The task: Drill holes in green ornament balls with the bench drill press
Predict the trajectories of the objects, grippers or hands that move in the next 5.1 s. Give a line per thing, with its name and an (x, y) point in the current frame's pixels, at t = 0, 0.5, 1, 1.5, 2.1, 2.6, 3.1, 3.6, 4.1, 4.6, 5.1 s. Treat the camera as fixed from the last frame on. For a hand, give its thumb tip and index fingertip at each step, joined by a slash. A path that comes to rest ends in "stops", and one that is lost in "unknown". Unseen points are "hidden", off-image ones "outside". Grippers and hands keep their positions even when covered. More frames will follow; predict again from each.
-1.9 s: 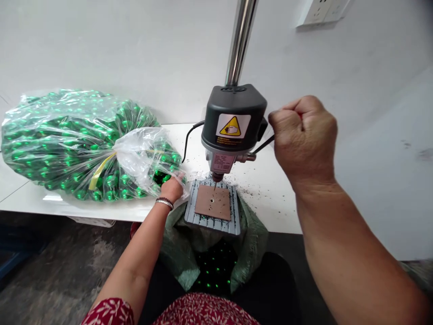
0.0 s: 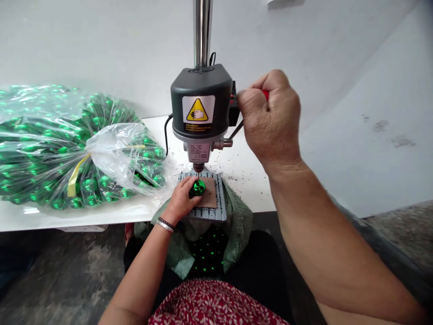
drill press feed lever with red knob: (238, 128) (238, 129) (237, 135) (235, 150) (234, 159) (237, 137) stops
shiny green ornament ball: hidden hidden hidden hidden hidden hidden hidden (144, 175) (176, 192) (191, 186) (196, 187)
left hand: (198, 197)/(199, 179) (203, 193)/(200, 180) (204, 194)/(199, 181) (203, 195)/(197, 180) (204, 195)/(198, 180) (201, 198)/(196, 184) (154, 188)/(158, 185) (160, 189)/(158, 176) (167, 188)/(172, 180) (195, 190)/(190, 177) (200, 193)/(197, 178)
right hand: (243, 92)/(252, 101) (242, 94)/(251, 103) (247, 106)/(251, 117) (245, 155)/(242, 158) (237, 172)/(236, 173) (243, 111)/(246, 125) (243, 105)/(248, 113) (244, 103)/(249, 113) (244, 105)/(249, 114) (241, 106)/(248, 113) (239, 109)/(249, 116)

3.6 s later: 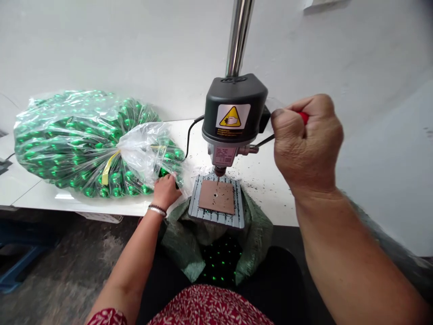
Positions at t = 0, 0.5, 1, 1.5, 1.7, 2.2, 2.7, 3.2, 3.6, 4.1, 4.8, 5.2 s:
drill press feed lever with red knob: (267, 140) (267, 140) (267, 141) (267, 143) (267, 143) (263, 150) (262, 155) (260, 165) (265, 143) stops
shiny green ornament ball: (164, 173) (194, 192) (208, 189) (213, 190) (216, 191) (215, 191) (216, 192) (216, 192) (216, 199) (201, 243) hidden hidden
shiny green ornament ball: hidden hidden hidden hidden hidden hidden hidden hidden hidden hidden (177, 187) (204, 190)
left hand: (177, 188)/(176, 175) (187, 187)/(191, 180) (212, 192)/(208, 179) (217, 196)/(215, 181) (219, 199)/(217, 182) (219, 200)/(216, 182) (219, 200)/(216, 182) (220, 201)/(217, 183) (218, 209)/(219, 189) (174, 186)/(177, 185) (180, 191)/(175, 177) (208, 193)/(204, 184)
right hand: (278, 110)/(283, 119) (278, 112)/(282, 121) (275, 112)/(281, 119) (273, 115)/(283, 122) (271, 117)/(281, 124) (270, 139)/(277, 150) (270, 156)/(272, 164) (261, 175)/(266, 179) (275, 114)/(283, 125) (274, 118)/(282, 124) stops

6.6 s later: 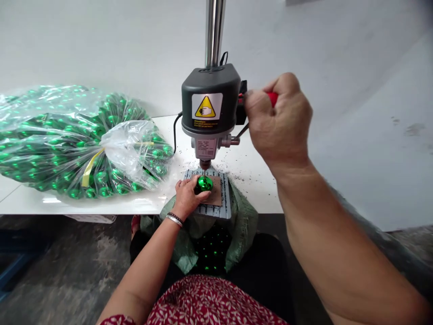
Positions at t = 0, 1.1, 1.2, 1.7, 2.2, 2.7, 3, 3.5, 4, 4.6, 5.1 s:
drill press feed lever with red knob: (244, 130) (240, 148) (241, 150) (240, 140) (243, 128) (244, 128) (244, 127) (244, 127) (243, 131) stops
shiny green ornament ball: (204, 185) (204, 186) (204, 186) (204, 186) (214, 225) hidden hidden hidden hidden hidden hidden
shiny green ornament ball: hidden hidden hidden hidden hidden hidden hidden (179, 195) (195, 184) (204, 184) (202, 183)
left hand: (207, 192)/(202, 178) (208, 193)/(202, 179) (209, 193)/(202, 179) (208, 193)/(203, 181) (209, 235)/(214, 209) (159, 173)/(161, 168) (165, 180)/(162, 168) (179, 196)/(178, 183) (200, 188)/(197, 179) (209, 192)/(207, 177) (208, 191)/(205, 185)
right hand: (250, 93)/(262, 104) (245, 152)/(246, 157) (245, 154)/(246, 158) (248, 124)/(250, 136) (253, 93)/(257, 104) (253, 92)/(257, 103) (253, 92)/(258, 104) (250, 85)/(256, 102) (250, 89)/(263, 100) (252, 89)/(266, 101) (250, 96)/(262, 106)

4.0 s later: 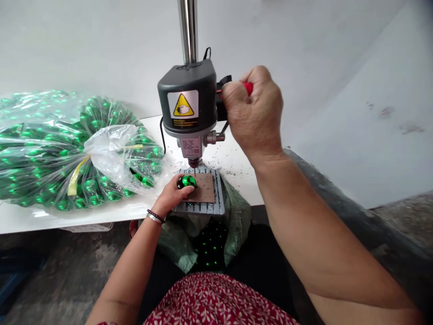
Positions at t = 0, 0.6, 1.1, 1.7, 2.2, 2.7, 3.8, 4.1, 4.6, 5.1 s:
drill press feed lever with red knob: (225, 127) (226, 128) (226, 128) (226, 129) (223, 138) (221, 140) (222, 141) (226, 130) stops
shiny green ornament ball: (187, 183) (196, 183) (194, 183) (194, 183) (195, 183) (195, 183) (196, 184) (196, 199) (211, 251) hidden
left hand: (193, 187)/(189, 178) (202, 190)/(199, 176) (201, 189)/(197, 184) (201, 190)/(199, 183) (201, 190)/(198, 184) (201, 190)/(198, 184) (201, 190)/(198, 181) (202, 209)/(199, 188) (192, 216)/(195, 201) (156, 186)/(149, 181)
right hand: (227, 85)/(241, 96) (229, 85)/(243, 96) (227, 92)/(240, 101) (227, 94)/(240, 103) (230, 122)/(236, 130) (229, 135)/(236, 141) (227, 135)/(232, 140) (230, 95)/(238, 107) (230, 96)/(237, 108) (226, 100)/(236, 108)

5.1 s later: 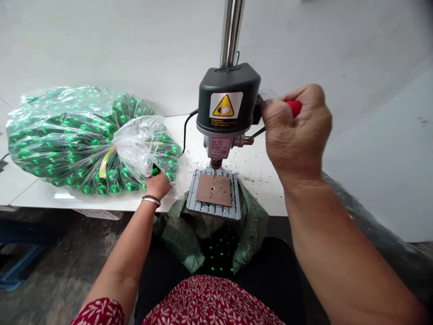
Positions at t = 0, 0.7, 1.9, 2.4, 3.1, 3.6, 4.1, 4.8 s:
drill press feed lever with red knob: (260, 132) (259, 133) (261, 134) (262, 135) (261, 135) (260, 135) (261, 133) (256, 143)
shiny green ornament ball: (155, 172) (187, 194) (211, 184) (207, 181) (211, 183) (209, 180) (213, 183) (213, 184)
left hand: (172, 182)/(165, 176) (186, 201)/(187, 184) (213, 191)/(211, 175) (209, 183)/(208, 176) (215, 191)/(212, 176) (212, 184)/(212, 179) (215, 192)/(214, 176) (217, 193)/(217, 180)
right hand: (266, 102)/(275, 110) (266, 104)/(276, 110) (270, 92)/(274, 107) (271, 94)/(277, 108) (267, 97)/(276, 108) (266, 99)/(281, 109) (266, 99)/(280, 109) (267, 139)/(269, 145)

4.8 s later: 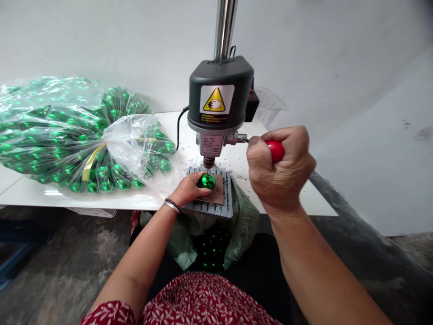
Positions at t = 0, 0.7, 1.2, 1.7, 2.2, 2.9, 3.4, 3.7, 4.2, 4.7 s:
drill press feed lever with red knob: (247, 141) (247, 147) (252, 125) (253, 124) (252, 123) (252, 125) stops
shiny green ornament ball: hidden hidden hidden hidden hidden (189, 189) (200, 181) stops
left hand: (210, 191)/(210, 178) (210, 192)/(210, 178) (208, 197)/(206, 184) (170, 196)/(175, 192) (166, 169)/(170, 160) (196, 196)/(190, 179) (204, 191)/(202, 171) (201, 190)/(204, 171) (204, 184)/(201, 170) (205, 185)/(202, 170)
right hand: (258, 137)/(261, 143) (250, 157)/(253, 160) (260, 90)/(269, 103) (257, 80)/(260, 98) (257, 84)/(268, 100) (262, 84)/(271, 98) (259, 83)/(274, 97) (260, 83)/(274, 96) (259, 83)/(276, 95) (260, 83)/(279, 96)

